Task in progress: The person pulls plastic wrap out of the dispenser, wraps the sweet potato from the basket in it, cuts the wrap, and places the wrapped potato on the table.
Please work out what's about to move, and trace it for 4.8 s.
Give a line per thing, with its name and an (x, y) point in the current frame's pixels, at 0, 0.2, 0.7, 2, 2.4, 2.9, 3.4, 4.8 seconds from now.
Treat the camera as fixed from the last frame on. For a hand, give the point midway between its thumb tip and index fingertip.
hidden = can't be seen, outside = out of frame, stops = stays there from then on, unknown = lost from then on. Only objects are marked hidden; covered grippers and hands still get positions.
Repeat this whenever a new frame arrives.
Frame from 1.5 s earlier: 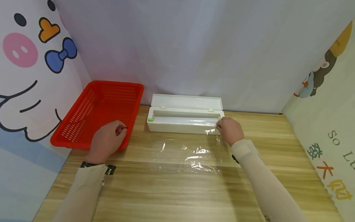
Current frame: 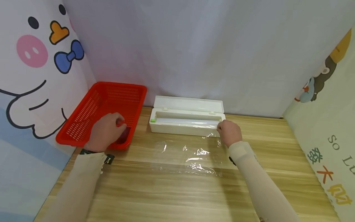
purple sweet potato: (124, 134) (124, 134) (124, 134) (123, 135) (124, 135) (124, 136) (124, 136) (153, 127)
left hand: (125, 123) (127, 122) (127, 126) (128, 132) (128, 132) (129, 132) (128, 133) (152, 121)

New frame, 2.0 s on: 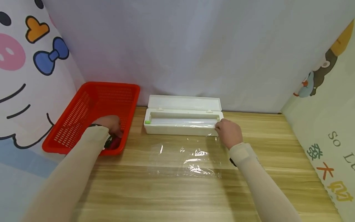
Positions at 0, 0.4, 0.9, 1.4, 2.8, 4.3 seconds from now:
purple sweet potato: (115, 140) (116, 140) (117, 140) (117, 140) (147, 132) (155, 138)
left hand: (122, 135) (122, 135) (122, 135) (122, 135) (146, 124) (152, 130)

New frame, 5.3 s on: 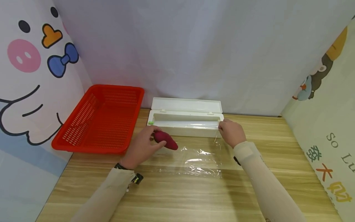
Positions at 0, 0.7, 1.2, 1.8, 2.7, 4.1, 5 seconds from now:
purple sweet potato: (165, 140) (175, 142) (180, 144) (184, 144) (184, 146) (185, 148) (183, 150)
left hand: (162, 136) (169, 141) (173, 142) (178, 140) (179, 143) (179, 145) (176, 148)

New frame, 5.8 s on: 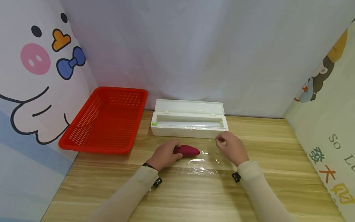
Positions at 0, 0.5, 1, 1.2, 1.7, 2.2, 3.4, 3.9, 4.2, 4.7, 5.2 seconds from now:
purple sweet potato: (186, 150) (186, 152) (186, 153) (186, 153) (185, 154) (185, 154) (185, 154) (185, 154) (185, 154) (185, 154) (184, 158)
left hand: (179, 150) (179, 148) (180, 148) (179, 146) (167, 153) (161, 167) (160, 162) stops
right hand: (212, 139) (209, 161) (210, 166) (210, 168) (211, 170) (211, 173) (211, 172) (211, 171) (211, 171) (211, 169) (211, 164)

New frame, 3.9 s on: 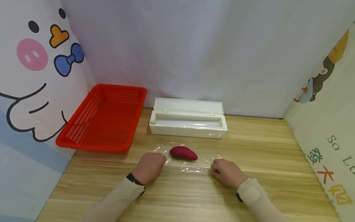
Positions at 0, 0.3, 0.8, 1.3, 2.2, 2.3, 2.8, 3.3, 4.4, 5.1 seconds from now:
purple sweet potato: (184, 153) (184, 153) (184, 153) (183, 157) (183, 139) (183, 138) (184, 137) (183, 137) (184, 141) (185, 144)
clear plastic wrap sheet: (188, 157) (187, 157) (187, 156) (188, 152) (188, 142) (188, 141) (190, 137) (190, 136) (189, 141) (188, 143)
left hand: (158, 162) (157, 164) (159, 163) (159, 163) (162, 142) (162, 140) (162, 134) (163, 130) (164, 131) (159, 135)
right hand: (209, 171) (209, 171) (209, 168) (209, 163) (214, 148) (213, 146) (214, 140) (214, 135) (211, 138) (212, 139)

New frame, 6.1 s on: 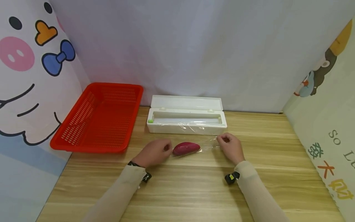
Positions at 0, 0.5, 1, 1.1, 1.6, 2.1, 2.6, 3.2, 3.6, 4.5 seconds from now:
purple sweet potato: (186, 149) (184, 142) (183, 140) (183, 141) (184, 145) (187, 144) (186, 139) stops
clear plastic wrap sheet: (191, 144) (190, 141) (189, 140) (189, 140) (189, 143) (190, 143) (191, 138) (188, 137) stops
left hand: (170, 148) (169, 133) (167, 133) (167, 134) (166, 132) (185, 148) (182, 139) (183, 137) (183, 135) (173, 133)
right hand: (214, 137) (211, 138) (211, 139) (210, 139) (210, 140) (211, 140) (218, 135) (193, 137) (189, 137) (189, 140)

